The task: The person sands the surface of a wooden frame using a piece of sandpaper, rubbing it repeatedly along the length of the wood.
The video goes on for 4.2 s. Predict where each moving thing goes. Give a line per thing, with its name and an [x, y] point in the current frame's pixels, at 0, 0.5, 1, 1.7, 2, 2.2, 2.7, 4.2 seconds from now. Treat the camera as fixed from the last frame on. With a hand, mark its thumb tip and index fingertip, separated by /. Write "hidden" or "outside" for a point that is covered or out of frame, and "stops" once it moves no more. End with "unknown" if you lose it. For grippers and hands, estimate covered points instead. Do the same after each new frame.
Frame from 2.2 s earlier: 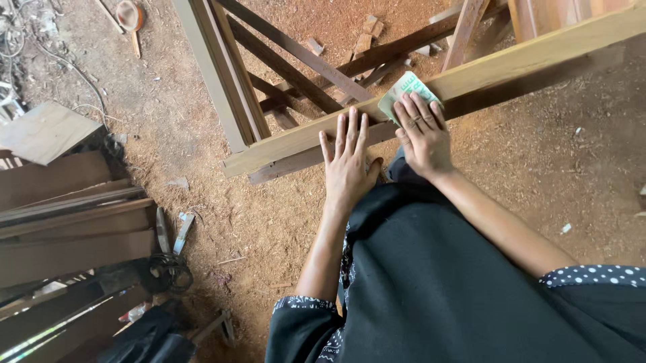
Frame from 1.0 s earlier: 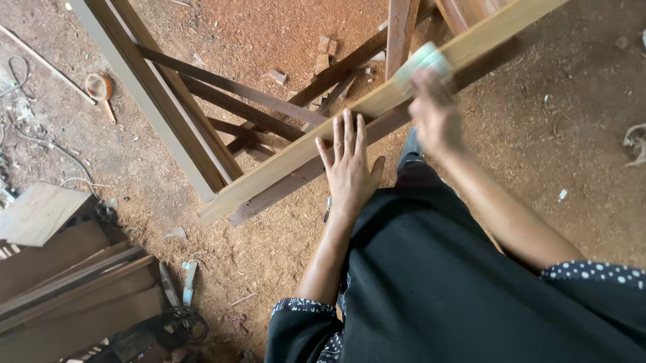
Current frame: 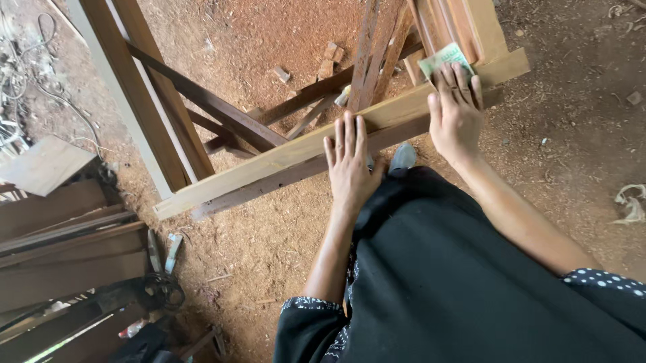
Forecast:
green and white sandpaper piece: [446, 67] [418, 103] [503, 52] [481, 22] [479, 31] [473, 36] [497, 66] [473, 6]
left hand: [384, 164]/[356, 121] [389, 170]/[369, 125] [437, 152]/[418, 106] [472, 132]/[438, 91] [477, 129]/[443, 85] [482, 122]/[443, 82] [512, 85]/[443, 77] [500, 37]/[456, 56]
right hand: [417, 106]/[419, 81] [427, 123]/[426, 98] [483, 94]/[483, 72] [483, 62]/[477, 40] [484, 60]/[473, 44] [483, 68]/[470, 50] [522, 74]/[495, 69] outside

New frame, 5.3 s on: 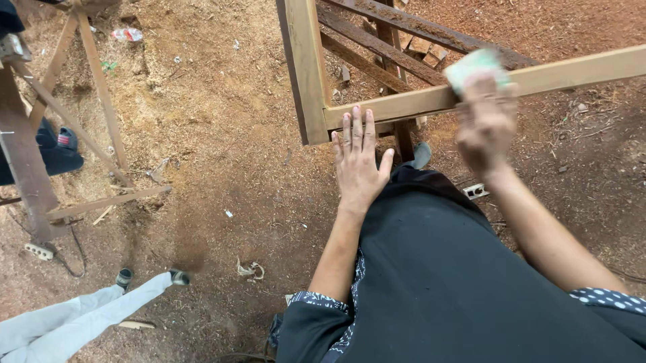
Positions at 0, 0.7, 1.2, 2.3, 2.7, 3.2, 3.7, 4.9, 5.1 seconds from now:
green and white sandpaper piece: [476, 74] [442, 75] [476, 81] [487, 96] [500, 95] [518, 72] [425, 89] [339, 103] [338, 103]
left hand: [391, 153]/[366, 112] [393, 150]/[368, 106] [388, 151]/[363, 108] [427, 157]/[411, 112] [446, 149]/[419, 106] [475, 141]/[455, 97] [385, 144]/[349, 112] [347, 154]/[327, 123] [346, 153]/[327, 124]
right hand: [450, 105]/[455, 84] [449, 95]/[447, 92] [453, 107]/[455, 85] [488, 120]/[488, 95] [510, 115]/[511, 91] [506, 108]/[510, 81] [418, 121]/[418, 90] [338, 135]/[330, 111] [340, 136]/[332, 111]

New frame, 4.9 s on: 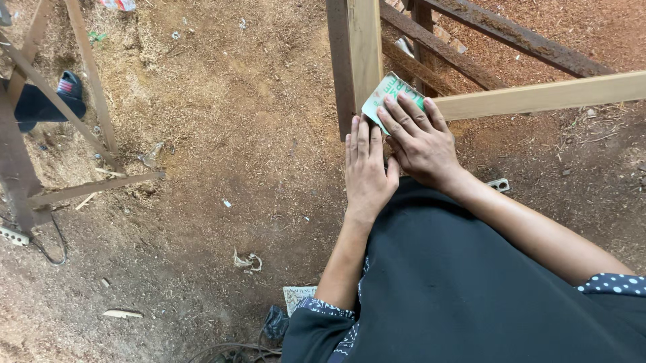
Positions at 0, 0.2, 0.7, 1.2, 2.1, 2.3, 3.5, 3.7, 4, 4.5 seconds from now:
green and white sandpaper piece: [392, 102] [392, 102] [387, 91] [517, 87] outside outside outside outside outside outside
left hand: [392, 157]/[373, 122] [392, 156]/[374, 123] [391, 152]/[370, 116] [452, 153]/[439, 106] [604, 147]/[615, 93] [618, 151]/[632, 93] outside outside outside outside
right hand: [387, 136]/[382, 109] [390, 137]/[384, 110] [386, 125]/[382, 98] [515, 121]/[516, 93] outside outside outside outside outside outside

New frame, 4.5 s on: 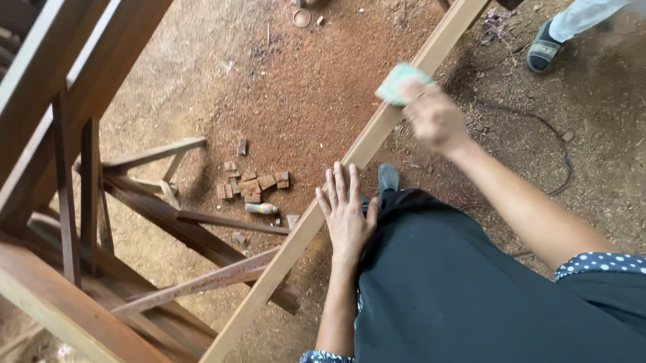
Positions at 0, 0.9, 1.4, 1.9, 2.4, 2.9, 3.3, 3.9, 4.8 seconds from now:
green and white sandpaper piece: [404, 86] [441, 33] [416, 66] [432, 56] outside outside outside outside outside
left hand: [376, 199]/[349, 166] [412, 137]/[375, 115] [423, 123]/[382, 102] [433, 112]/[392, 89] [479, 66]/[439, 41] [487, 52]/[459, 24] [498, 45]/[472, 12] [524, 12]/outside outside
right hand: [406, 112]/[396, 101] [438, 54]/[430, 46] [436, 72]/[420, 66] [453, 61]/[431, 53] [491, 13]/outside outside outside outside outside

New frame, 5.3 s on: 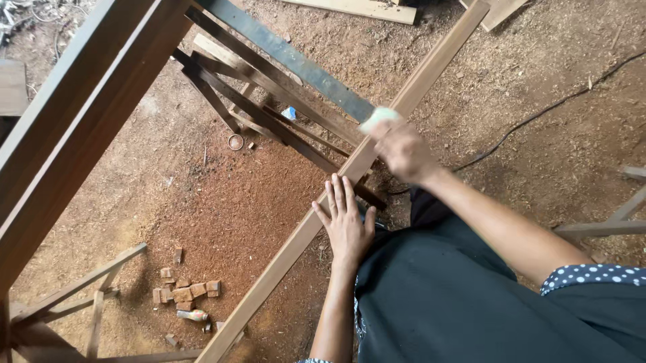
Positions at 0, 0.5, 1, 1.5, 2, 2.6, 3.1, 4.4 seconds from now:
green and white sandpaper piece: [381, 122] [441, 44] [458, 18] [462, 25] [405, 122] [411, 106] [374, 150] [321, 209]
left hand: [371, 208]/[341, 180] [365, 174]/[339, 160] [410, 151]/[379, 133] [394, 166]/[359, 153] [390, 185]/[353, 169] [390, 194]/[355, 172] [376, 199]/[339, 185] [317, 269]/[286, 256]
right hand: [384, 140]/[371, 125] [438, 64]/[423, 56] [449, 45]/[443, 30] [464, 51]/[455, 26] [411, 129]/[403, 114] [407, 134]/[399, 115] [384, 166]/[372, 149] [333, 229]/[320, 211]

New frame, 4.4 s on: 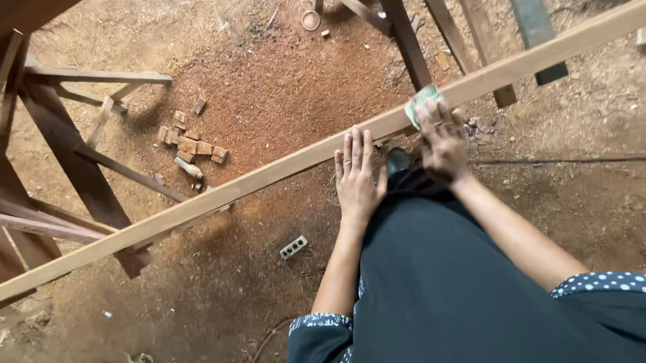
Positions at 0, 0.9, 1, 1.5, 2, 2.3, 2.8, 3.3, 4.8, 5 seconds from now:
green and white sandpaper piece: [426, 107] [383, 139] [391, 135] [396, 127] [383, 135] [355, 148] [343, 143] [291, 175] [272, 173] [289, 160]
left hand: [381, 167]/[364, 135] [346, 183]/[314, 158] [335, 187]/[303, 163] [308, 204]/[278, 174] [305, 207]/[278, 176] [299, 207]/[269, 177] [280, 205]/[243, 181] [258, 224]/[225, 196] [235, 226]/[191, 208] [220, 229]/[178, 210]
right hand: [424, 134]/[424, 109] [389, 150]/[379, 135] [387, 151]/[383, 129] [376, 150]/[372, 126] [360, 163]/[360, 139] [353, 163]/[343, 145] [348, 166]/[346, 143] [298, 190]/[286, 172] [281, 191]/[274, 172] [284, 187]/[278, 167]

